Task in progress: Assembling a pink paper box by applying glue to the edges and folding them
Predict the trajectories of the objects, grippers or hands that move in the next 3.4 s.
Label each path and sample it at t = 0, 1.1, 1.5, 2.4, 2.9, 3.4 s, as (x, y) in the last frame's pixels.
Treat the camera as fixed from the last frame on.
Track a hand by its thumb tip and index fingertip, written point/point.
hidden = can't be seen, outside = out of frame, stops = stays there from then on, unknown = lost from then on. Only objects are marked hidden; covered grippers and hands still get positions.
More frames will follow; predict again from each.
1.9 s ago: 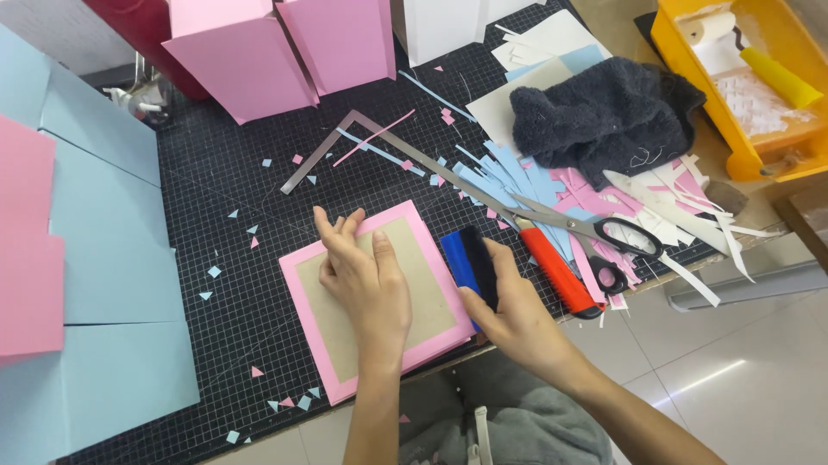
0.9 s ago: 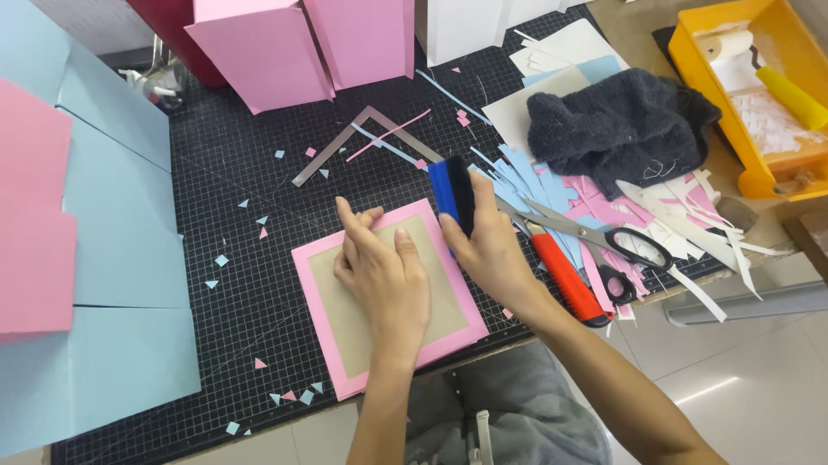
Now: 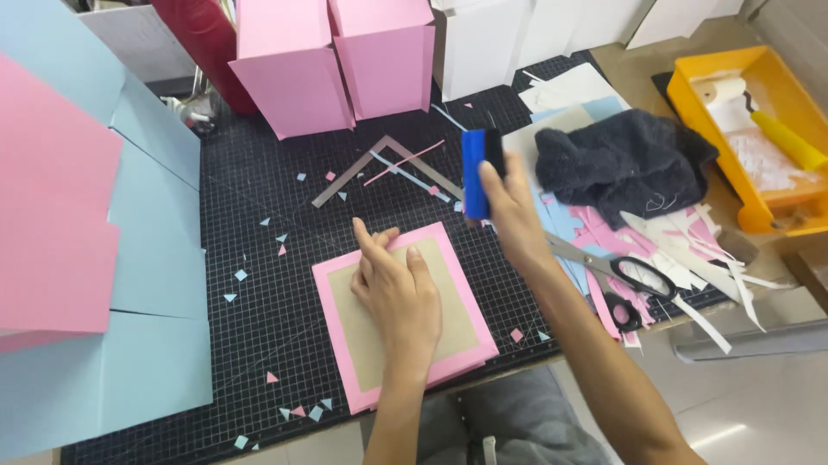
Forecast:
blue and black scraper: (483, 172) (436, 202) (431, 210) (452, 275) (495, 309) (519, 351)
left hand: (410, 253)/(356, 220) (406, 251)/(352, 218) (405, 248)/(352, 217) (397, 237)/(353, 218) (404, 239)/(356, 218) (405, 240)/(354, 216)
right hand: (487, 166)/(488, 148) (431, 197)/(428, 194) (431, 200)/(426, 200) (456, 288)/(435, 276) (490, 334)/(470, 307) (513, 347)/(520, 304)

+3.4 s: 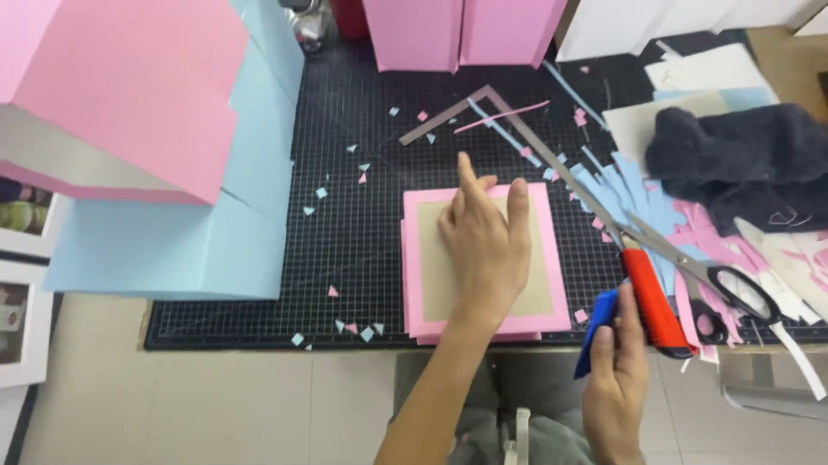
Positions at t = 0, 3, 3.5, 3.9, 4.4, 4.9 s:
blue and black scraper: (598, 331) (697, 256) stops
wooden glue brush: hidden outside outside outside (644, 352) (654, 359)
right hand: (588, 327)/(606, 287) outside outside outside (582, 348)/(573, 328) (575, 322)/(580, 333)

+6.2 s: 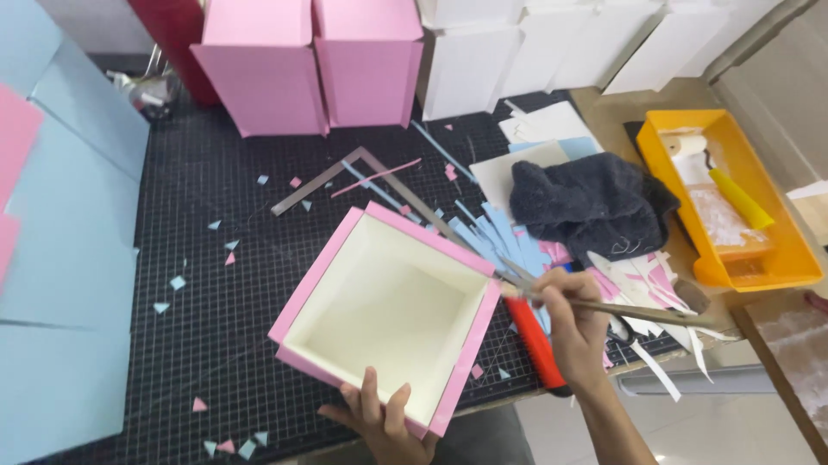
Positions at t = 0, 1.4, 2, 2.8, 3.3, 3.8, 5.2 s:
pink paper-covered box: (386, 319) (389, 318) (386, 325) hidden hidden (387, 307) (397, 303)
wooden glue brush: (608, 307) (583, 405) (615, 312) (678, 271) (765, 228) (771, 242) (589, 325)
left hand: (436, 424)/(405, 393) (442, 407)/(406, 392) (428, 419)/(406, 401) unknown
right hand: (539, 295)/(542, 302) (512, 381)/(506, 384) (541, 295)/(541, 303) (600, 255)/(608, 252) (725, 220)/(722, 218) (748, 234)/(741, 243) (527, 303)/(524, 308)

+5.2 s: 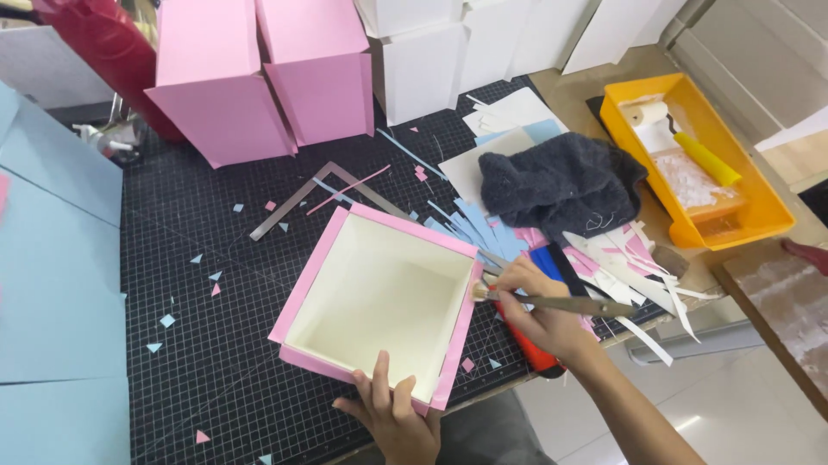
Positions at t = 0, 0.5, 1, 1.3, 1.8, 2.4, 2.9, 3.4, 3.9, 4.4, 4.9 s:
blue and black scraper: (554, 265) (554, 265) (554, 265) (554, 265) (554, 265) (554, 265) (554, 265) (554, 265) (561, 280) (537, 251) (426, 369)
wooden glue brush: (554, 302) (559, 274) (545, 289) (537, 415) (457, 416) (550, 395) (582, 264) (728, 219) (710, 215) stops
right hand: (498, 289)/(496, 295) (507, 266)/(500, 273) (498, 279)/(492, 287) (472, 397)/(471, 405) (473, 425)/(472, 427) (490, 360)/(485, 362) (528, 257)/(518, 262) (683, 200)/(678, 194) (569, 262)/(573, 235) (539, 254)/(541, 219) (419, 384)/(416, 344)

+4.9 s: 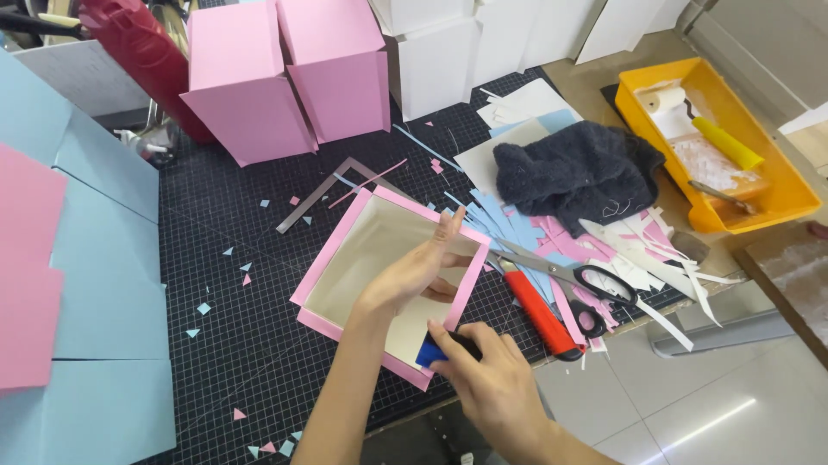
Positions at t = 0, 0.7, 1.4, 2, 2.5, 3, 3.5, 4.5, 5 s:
pink paper-covered box: (391, 284) (392, 291) (388, 279) (388, 276) (385, 273) (384, 270) stops
blue and black scraper: (442, 349) (507, 232) (540, 252) stops
white bone folder: (643, 260) (643, 260) (643, 260) (643, 260) (643, 260) (643, 260) (643, 252) (437, 285) (476, 205)
left hand: (444, 214)/(464, 205) (455, 229)/(471, 212) (464, 329)/(466, 228) (449, 304)/(459, 320) (399, 336)/(406, 346) (367, 350)/(381, 366) (364, 364)/(386, 356) (419, 349)/(390, 320) (419, 356)/(376, 314)
right hand: (437, 363)/(433, 324) (498, 246)/(504, 219) (488, 319)/(466, 302) (471, 293)/(461, 298) (443, 317)/(434, 321) (421, 325)/(413, 326) (640, 268)/(650, 257) (439, 350)/(441, 307) (508, 249)/(496, 207)

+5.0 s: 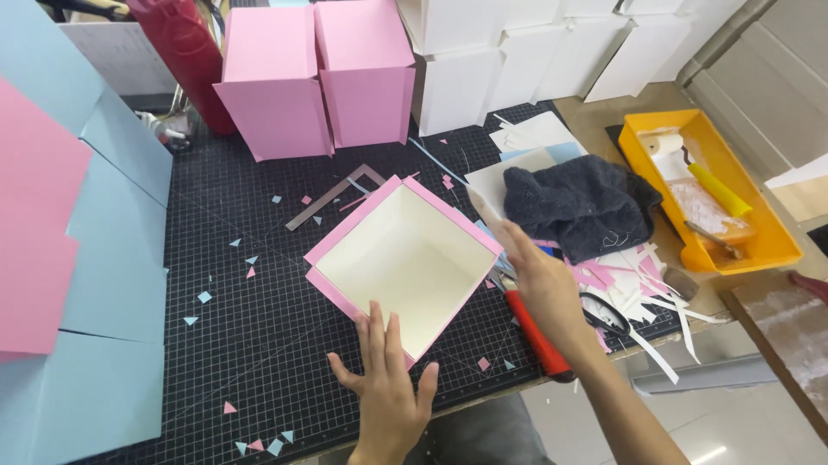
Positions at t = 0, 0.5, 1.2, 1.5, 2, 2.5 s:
pink paper-covered box: (404, 269) (378, 253) stops
white bone folder: (492, 220) (514, 290) (436, 369) (436, 360) (463, 285) (453, 266)
left hand: (429, 361)/(390, 316) (345, 310)/(259, 274) (392, 327)/(308, 278) (390, 325)/(300, 287) (392, 331)/(310, 281) (392, 325)/(309, 275)
right hand: (519, 265)/(511, 224) (525, 316)/(515, 287) (447, 376)/(414, 339) (443, 360)/(420, 328) (458, 300)/(453, 274) (458, 282)/(443, 261)

